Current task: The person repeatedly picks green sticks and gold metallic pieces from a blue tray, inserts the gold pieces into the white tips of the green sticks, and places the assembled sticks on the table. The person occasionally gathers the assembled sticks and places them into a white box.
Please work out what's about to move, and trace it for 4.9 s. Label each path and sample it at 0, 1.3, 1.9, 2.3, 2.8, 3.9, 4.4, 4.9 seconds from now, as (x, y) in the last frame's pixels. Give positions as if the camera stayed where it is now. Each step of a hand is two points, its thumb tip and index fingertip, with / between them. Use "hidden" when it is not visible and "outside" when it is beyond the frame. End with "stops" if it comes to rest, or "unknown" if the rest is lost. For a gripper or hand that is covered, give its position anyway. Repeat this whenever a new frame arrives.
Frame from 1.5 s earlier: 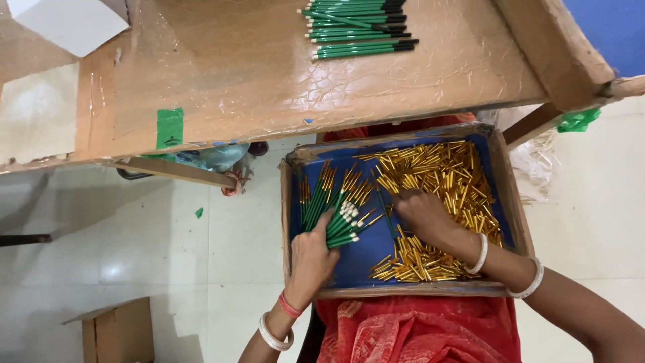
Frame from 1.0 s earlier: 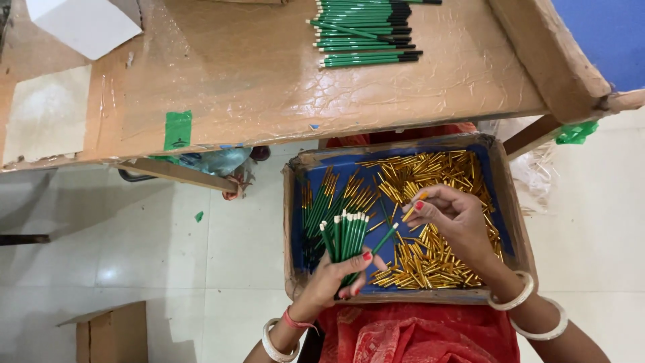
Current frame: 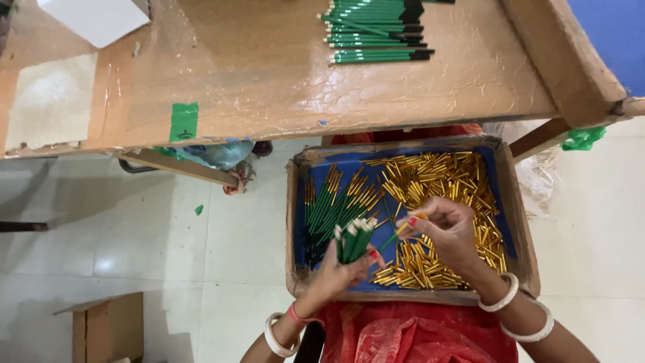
bundle of green sticks: (353, 242) (352, 246) (362, 243) (368, 245) (372, 253) (370, 245) (373, 246) (358, 241)
gold brush ferrule: (410, 223) (375, 227) hidden hidden hidden hidden hidden hidden
gold brush ferrule: hidden hidden (431, 206) (431, 218) (404, 217) hidden hidden hidden
gold brush ferrule: hidden hidden hidden hidden hidden (454, 226) (441, 241) hidden
left hand: (375, 259)/(378, 259) (368, 249)/(374, 250) (383, 255)/(389, 262) (387, 261)/(396, 273) (360, 258)/(369, 240) (392, 260)/(401, 277) (394, 263)/(404, 281) (358, 243)/(365, 230)
right hand: (415, 216)/(414, 218) (411, 226)/(395, 219) (433, 208)/(427, 209) (437, 215)/(430, 211) (415, 219)/(409, 218) (450, 232)/(445, 225) (444, 236)/(435, 238) (434, 231)/(448, 225)

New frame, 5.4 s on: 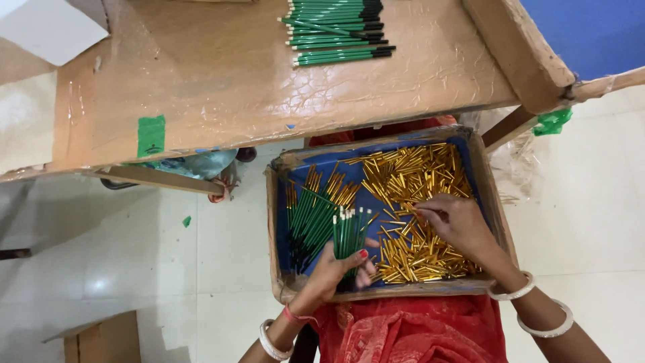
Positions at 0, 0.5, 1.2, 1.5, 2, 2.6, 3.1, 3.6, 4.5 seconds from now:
bundle of green sticks: (347, 239) (352, 245) (342, 246) (329, 232) (330, 238) (342, 245) (337, 240) (325, 236) (342, 233)
gold brush ferrule: (420, 210) (413, 213) (393, 225) (360, 212) (360, 212) hidden hidden hidden hidden
gold brush ferrule: hidden hidden hidden hidden (385, 215) (388, 213) (381, 216) (356, 208) hidden
left hand: (365, 250)/(374, 246) (372, 258)/(379, 270) (359, 261)/(364, 266) (323, 241)/(331, 226) (349, 249)/(362, 250) (361, 259)/(371, 268) (358, 253)/(365, 256) (311, 251)/(320, 229) (355, 243)/(364, 253)
right hand: (423, 212)/(419, 204) (414, 218)/(410, 210) (398, 223)/(391, 221) (383, 216)/(379, 205) (391, 220)/(390, 214) (388, 215)/(383, 211) (380, 222)/(375, 219) (371, 213)/(366, 208) (401, 199)/(397, 195)

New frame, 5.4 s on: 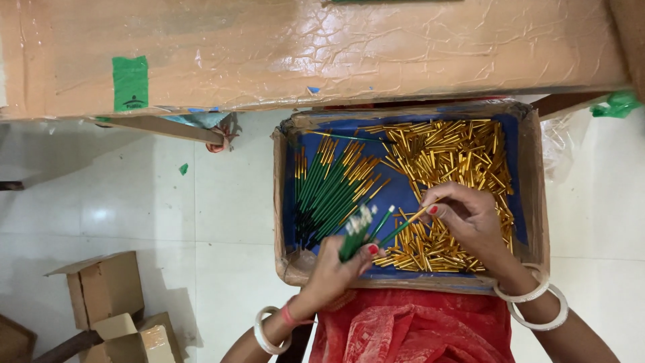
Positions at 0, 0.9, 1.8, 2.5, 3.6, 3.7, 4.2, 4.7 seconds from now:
bundle of green sticks: (355, 234) (326, 220) (337, 230) (321, 218) (348, 232) (350, 232) (353, 232) (338, 220)
gold brush ferrule: hidden hidden hidden hidden (431, 202) (431, 205) (416, 220) (384, 223)
left hand: (374, 249)/(376, 257) (342, 231)/(353, 231) (360, 244)/(371, 261) (345, 226)/(351, 226) (374, 244)/(384, 255) (376, 246)/(386, 259) (377, 250)/(387, 261) (334, 229)/(341, 211)
right hand: (431, 206)/(424, 204) (394, 177)/(390, 170) (417, 202)/(408, 198) (392, 186)/(393, 180) (424, 208)/(419, 200) (428, 208)/(422, 202) (418, 221)/(409, 217) (393, 219)/(397, 205)

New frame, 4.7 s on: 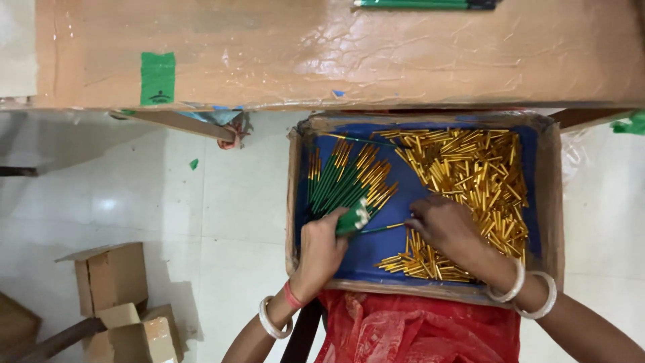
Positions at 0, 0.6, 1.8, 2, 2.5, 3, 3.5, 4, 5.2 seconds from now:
bundle of green sticks: (351, 220) (364, 229) (363, 233) (375, 240) (365, 234) (350, 228) (378, 251) (373, 236) (349, 222)
gold brush ferrule: hidden (423, 209) (429, 209) (423, 206) (392, 202) (392, 202) (392, 202) (392, 202) hidden
left hand: (346, 229)/(354, 211) (379, 239)/(393, 238) (386, 246)/(394, 255) (381, 246)/(388, 247) (351, 247)/(364, 228) (341, 244)/(349, 221) (365, 256)/(362, 251) (384, 246)/(391, 253) (348, 233)/(363, 222)
right hand: (407, 221)/(410, 207) (435, 210)/(433, 196) (431, 210)/(423, 207) (424, 208)/(417, 207) (414, 212)/(410, 201) (421, 227)/(423, 219) (424, 219)/(422, 209) (434, 205)/(426, 200) (425, 217)/(422, 207)

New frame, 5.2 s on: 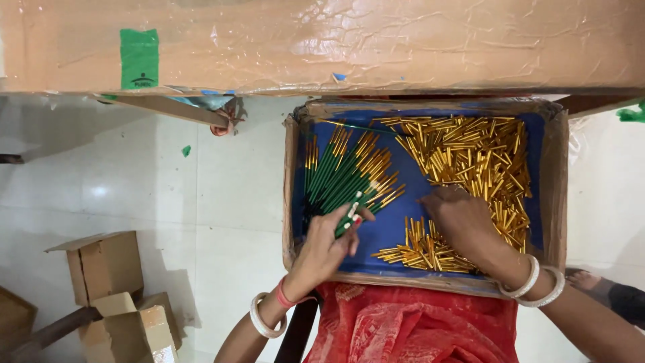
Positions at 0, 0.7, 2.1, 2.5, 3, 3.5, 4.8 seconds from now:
bundle of green sticks: (349, 215) (362, 225) (346, 220) (369, 218) (378, 221) (378, 230) (376, 229)
gold brush ferrule: hidden (438, 193) (392, 200) (392, 200) hidden hidden hidden
gold brush ferrule: hidden hidden hidden hidden (449, 186) (434, 197) (427, 193)
left hand: (348, 226)/(363, 215) (381, 234)/(386, 248) (339, 218)/(345, 209) (379, 217)/(393, 216) (387, 226)/(395, 245) (389, 233)/(394, 256) (377, 233)/(385, 239)
right hand: (427, 210)/(424, 200) (441, 194)/(433, 186) (428, 167)/(415, 158) (446, 158)/(429, 144) (435, 191)/(434, 183) (433, 198)/(422, 198) (415, 204)/(411, 195)

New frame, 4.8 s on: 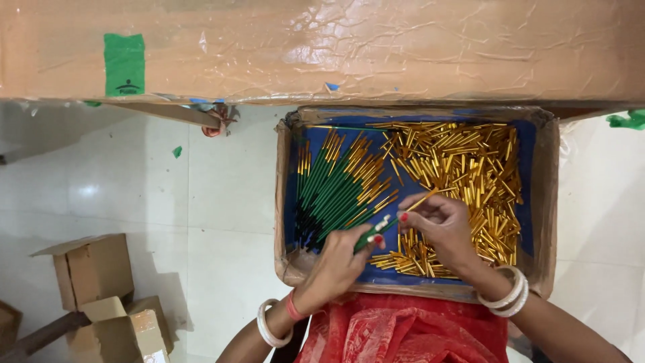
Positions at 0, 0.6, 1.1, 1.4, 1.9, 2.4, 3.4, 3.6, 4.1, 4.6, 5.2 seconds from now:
bundle of green sticks: (369, 236) (336, 207) (382, 226) (379, 232) (385, 241) (383, 237) (364, 215) (336, 202) (370, 223) (372, 230) (358, 214)
gold brush ferrule: hidden hidden hidden (449, 199) (431, 210) (422, 213) (390, 201) (385, 201) (385, 201) hidden hidden
gold brush ferrule: hidden hidden hidden hidden hidden hidden hidden hidden (427, 171) (425, 196) (385, 191)
left hand: (370, 240)/(378, 247) (327, 223)/(326, 205) (391, 229)/(403, 228) (387, 238)/(397, 252) (393, 250)/(397, 269) (386, 245)/(393, 252) (348, 231)/(351, 219) (330, 218)/(333, 207) (373, 233)/(385, 240) (381, 241)/(387, 254) (332, 220)/(342, 215)
right hand: (408, 211)/(405, 202) (462, 182)/(440, 166) (478, 182)/(470, 173) (461, 189)/(457, 184) (446, 199)/(440, 193) (434, 202)/(434, 201) (406, 198)/(398, 193) (416, 171)/(413, 159) (430, 174)/(425, 167) (431, 191)/(425, 183) (410, 188)/(402, 175)

